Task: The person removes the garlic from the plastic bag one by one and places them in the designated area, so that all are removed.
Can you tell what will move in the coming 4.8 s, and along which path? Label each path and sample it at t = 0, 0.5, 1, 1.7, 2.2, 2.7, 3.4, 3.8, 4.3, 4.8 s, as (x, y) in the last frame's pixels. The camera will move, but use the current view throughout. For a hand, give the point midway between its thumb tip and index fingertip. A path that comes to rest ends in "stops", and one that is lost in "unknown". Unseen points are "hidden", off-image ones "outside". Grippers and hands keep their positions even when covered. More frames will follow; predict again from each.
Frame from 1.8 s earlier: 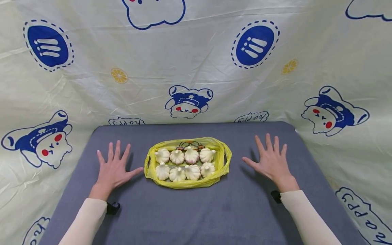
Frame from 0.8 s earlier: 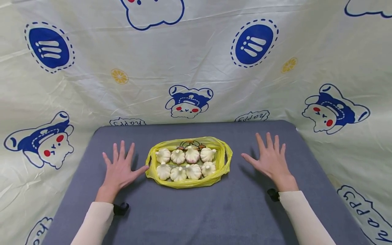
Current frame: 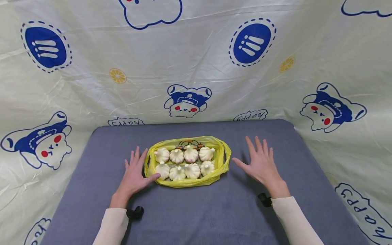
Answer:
left hand: (161, 161) (167, 163) stops
right hand: (247, 148) (236, 149) (219, 147) (191, 140) (176, 139) (168, 140) (163, 148) (166, 150) (170, 150) (169, 152)

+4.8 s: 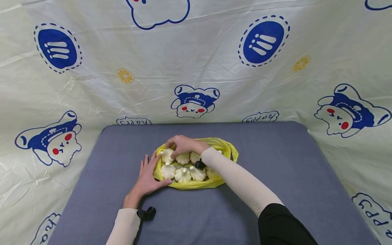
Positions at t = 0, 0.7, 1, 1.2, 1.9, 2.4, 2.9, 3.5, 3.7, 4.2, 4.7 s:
white garlic bulb: (168, 157) (168, 156) (167, 154) (167, 153) (172, 148) (186, 147) (206, 147) (234, 142) (240, 141) (244, 145) (244, 148)
right hand: (175, 152) (176, 152) (175, 151) (175, 150) (182, 146) (197, 146) (218, 147) (246, 144) (251, 143) (255, 146) (253, 149)

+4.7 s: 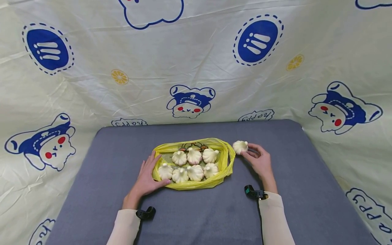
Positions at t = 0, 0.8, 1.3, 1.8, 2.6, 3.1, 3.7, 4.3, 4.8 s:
right hand: (250, 148) (249, 148) (248, 147) (247, 147) (249, 146) (248, 141) (228, 142) (201, 150) (187, 157)

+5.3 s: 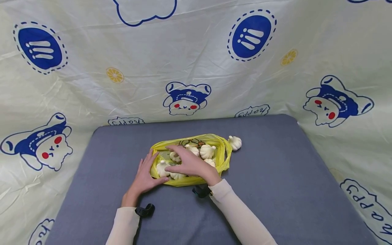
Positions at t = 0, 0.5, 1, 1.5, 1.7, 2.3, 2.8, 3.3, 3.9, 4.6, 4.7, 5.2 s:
white garlic bulb: (163, 169) (163, 169) (163, 169) (162, 169) (162, 169) (161, 169) (162, 165) (166, 161) (175, 160) (189, 156) (193, 154) (217, 145)
right hand: (173, 157) (168, 161) (168, 165) (168, 166) (167, 166) (168, 166) (169, 162) (174, 159) (184, 158) (199, 154) (202, 153) (227, 144)

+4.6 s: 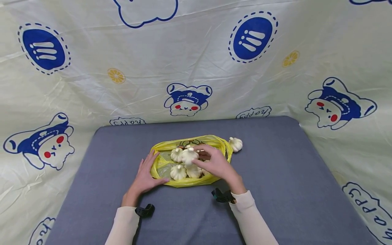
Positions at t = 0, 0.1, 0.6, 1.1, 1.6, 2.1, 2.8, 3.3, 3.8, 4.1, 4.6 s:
white garlic bulb: (189, 157) (193, 155) (218, 146) (239, 143) (249, 140) (253, 144) (251, 145) stops
right hand: (199, 155) (203, 154) (228, 146) (250, 143) (260, 141) (262, 144) (260, 146) stops

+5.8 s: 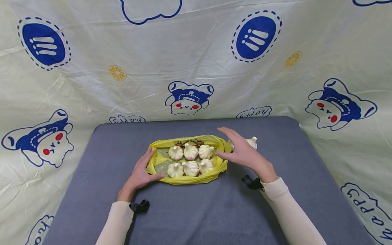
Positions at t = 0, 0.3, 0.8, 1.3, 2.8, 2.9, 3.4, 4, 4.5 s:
white garlic bulb: (175, 170) (175, 170) (175, 170) (175, 170) (171, 172) (171, 172) (170, 168) (173, 159) (186, 155)
right hand: (222, 141) (204, 149) (185, 160) (179, 164) (178, 170) (178, 170) (178, 165) (181, 158) (196, 153)

